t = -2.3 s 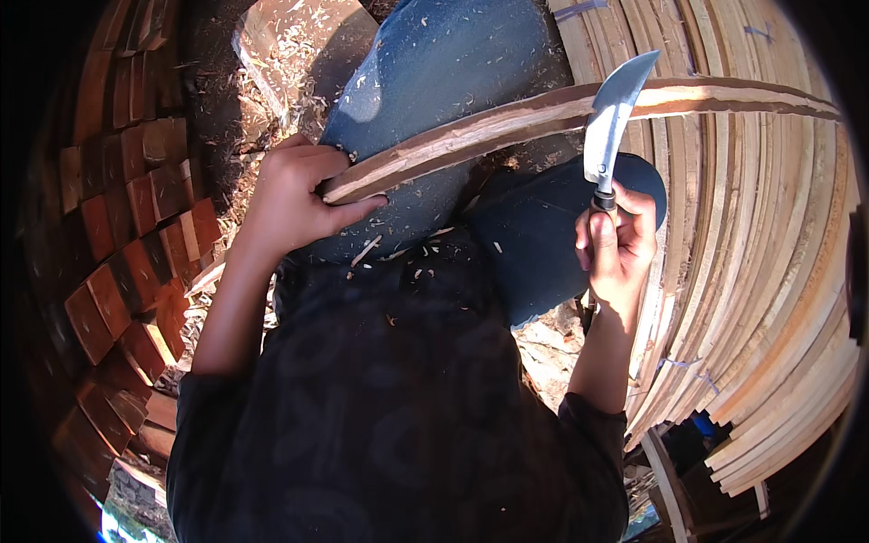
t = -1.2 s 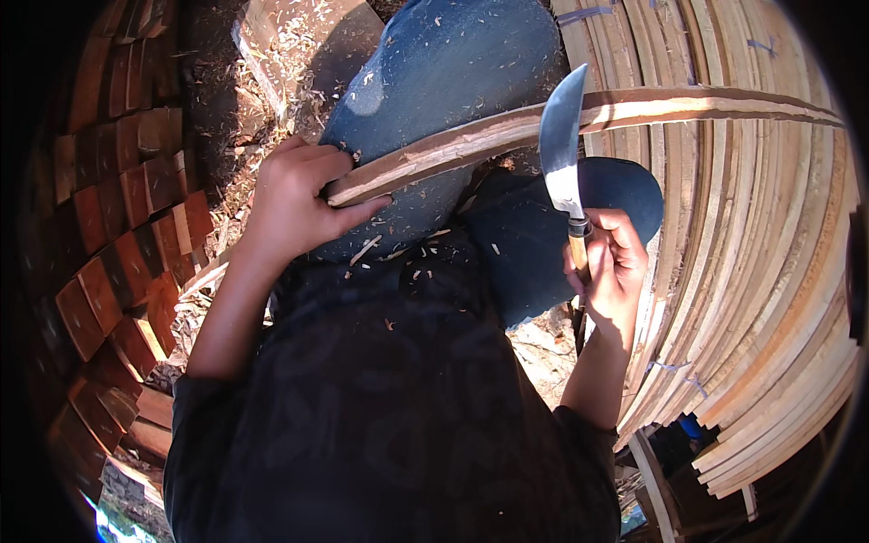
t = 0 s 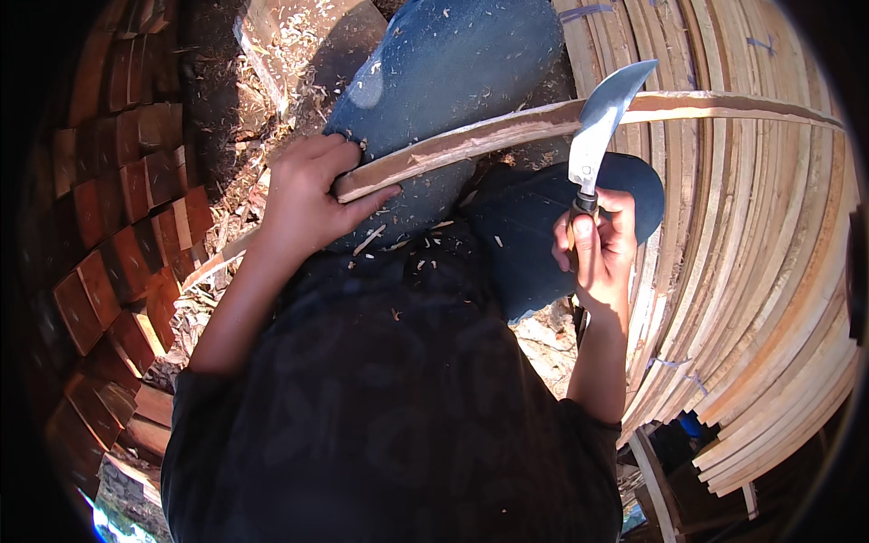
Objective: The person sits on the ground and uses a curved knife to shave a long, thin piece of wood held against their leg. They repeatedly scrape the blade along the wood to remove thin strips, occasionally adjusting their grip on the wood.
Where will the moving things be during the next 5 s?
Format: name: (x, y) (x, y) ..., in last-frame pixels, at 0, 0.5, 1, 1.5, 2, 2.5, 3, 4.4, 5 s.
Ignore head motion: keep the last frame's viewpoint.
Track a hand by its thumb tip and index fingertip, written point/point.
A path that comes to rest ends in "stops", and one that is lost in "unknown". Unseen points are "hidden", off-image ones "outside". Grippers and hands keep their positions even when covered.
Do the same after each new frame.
curved knife with wooden handle: (588, 157) (582, 157) (579, 158) (579, 158) (573, 156) (575, 155) (571, 154) (611, 147) (555, 175)
right hand: (573, 220)/(583, 188) (590, 218)/(592, 187) (573, 225)/(574, 195) (580, 223)/(577, 195) (567, 218)/(554, 189) (573, 217)/(561, 190) (574, 214)/(559, 186) (606, 198)/(589, 169) (582, 228)/(563, 209)

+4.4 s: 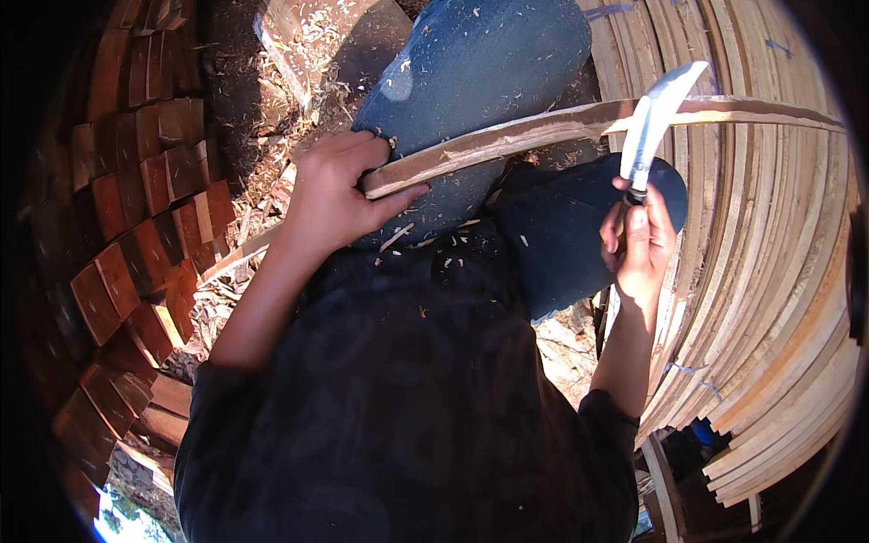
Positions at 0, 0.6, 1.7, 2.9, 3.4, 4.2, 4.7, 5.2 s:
curved knife with wooden handle: (639, 152) (584, 179) (583, 169) (573, 176) (596, 171) (652, 174) (565, 169) (646, 158)
right hand: (633, 204)/(617, 174) (610, 233)/(591, 213) (605, 219)/(567, 213) (587, 235)/(574, 212) (610, 229)/(587, 202) (668, 234)/(607, 213) (599, 217)/(551, 216) (648, 214)/(614, 187)

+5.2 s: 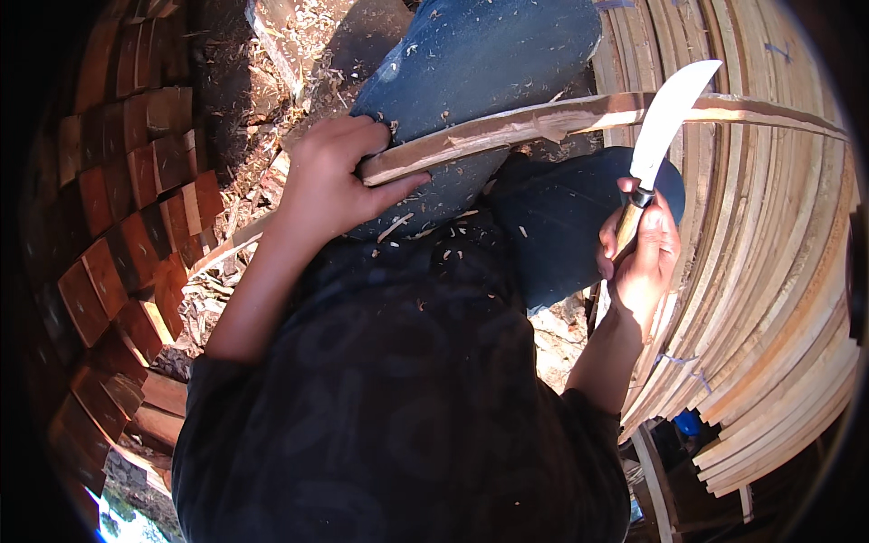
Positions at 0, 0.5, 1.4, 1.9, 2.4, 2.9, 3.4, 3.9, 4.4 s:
curved knife with wooden handle: (650, 152) (687, 174) (687, 166) (598, 157) (632, 154) (692, 171) (693, 155) (660, 153) (641, 159)
right hand: (651, 207)/(618, 179) (687, 228)/(649, 199) (653, 230)/(662, 197) (590, 243)/(604, 198) (641, 238)/(638, 205) (672, 244)/(683, 208) (672, 222)/(683, 188) (642, 225)/(653, 192) (636, 233)/(654, 197)

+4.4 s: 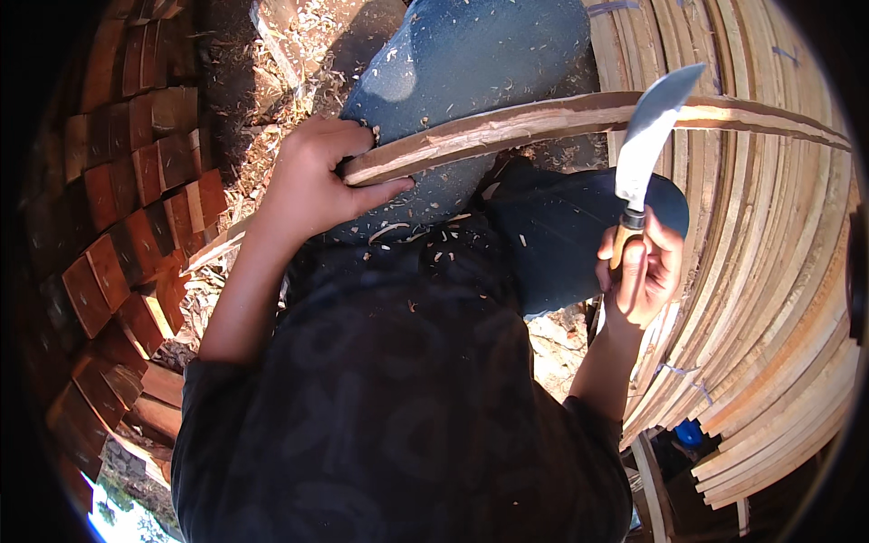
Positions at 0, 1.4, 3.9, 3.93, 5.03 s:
long thin wooden strip with bark: (520, 125) (531, 101) (517, 71) (523, 66) (551, 58)
curved knife with wooden handle: (635, 164) (609, 154) (768, 179) (768, 180) (600, 114)
left hand: (397, 184)/(357, 165) (331, 207)/(311, 186) (365, 210)/(354, 190) (362, 209)/(352, 189) (385, 190)/(369, 161)
right hand: (629, 241)/(649, 205) (580, 209)/(601, 191) (756, 182)/(727, 205) (752, 183)/(722, 205) (603, 149)/(608, 181)

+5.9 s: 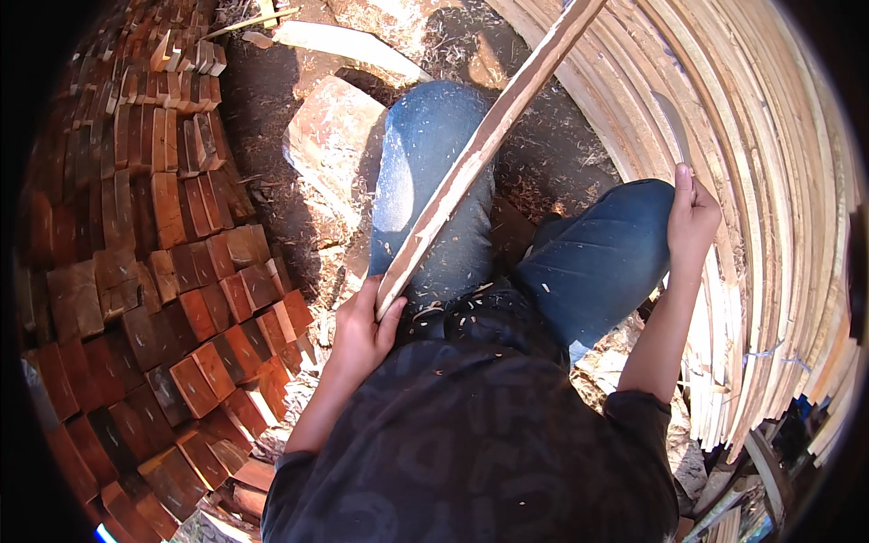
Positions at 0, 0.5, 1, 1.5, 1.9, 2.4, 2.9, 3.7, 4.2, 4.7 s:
long thin wooden strip with bark: (489, 136) (462, 127) (472, 169) (407, 179) (360, 172) (493, 108) (494, 97) (522, 68) (509, 83) (532, 57)
curved knife with wooden handle: (679, 141) (684, 142) (695, 145) (696, 146) (694, 158) (526, 146) (634, 68) (731, 51) (556, 55) (736, 55)
left hand: (403, 301)/(390, 282) (367, 298)/(365, 284) (421, 285)/(422, 277) (385, 284)/(392, 271) (343, 298)/(333, 298) (384, 289)/(367, 273) (390, 284)/(372, 269) (395, 282)/(377, 272) (398, 289)/(378, 278) (393, 293)/(375, 282)
right hand: (684, 162)/(681, 201) (682, 167)/(672, 185) (692, 172)/(680, 207) (694, 173)/(684, 213) (686, 185)/(674, 212) (544, 173)/(584, 200) (633, 102)/(660, 132) (726, 72)/(731, 117) (580, 82)/(627, 97) (741, 82)/(746, 133)

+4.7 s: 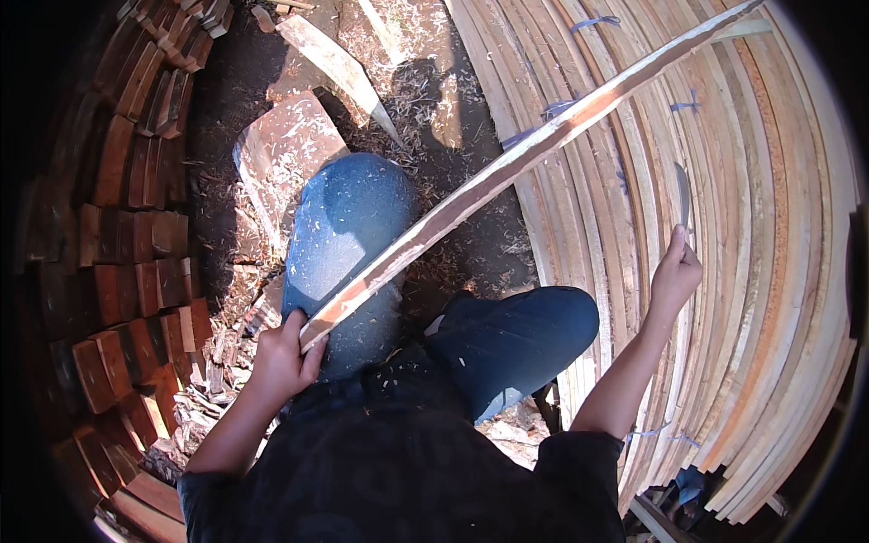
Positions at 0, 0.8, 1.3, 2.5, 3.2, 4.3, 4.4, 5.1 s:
long thin wooden strip with bark: (513, 163) (504, 171) (468, 176) (498, 177) (501, 173) (498, 164) (499, 160) (521, 149)
curved knife with wooden handle: (683, 204) (668, 181) (525, 177) (493, 230) (664, 164) (526, 194) (541, 180) (550, 192)
right hand: (679, 225)/(667, 264) (660, 201)/(653, 240) (535, 205)/(571, 225) (506, 254)/(550, 270) (634, 201)/(639, 242) (540, 217)/(579, 239) (551, 205)/(587, 232) (555, 220)/(583, 242)

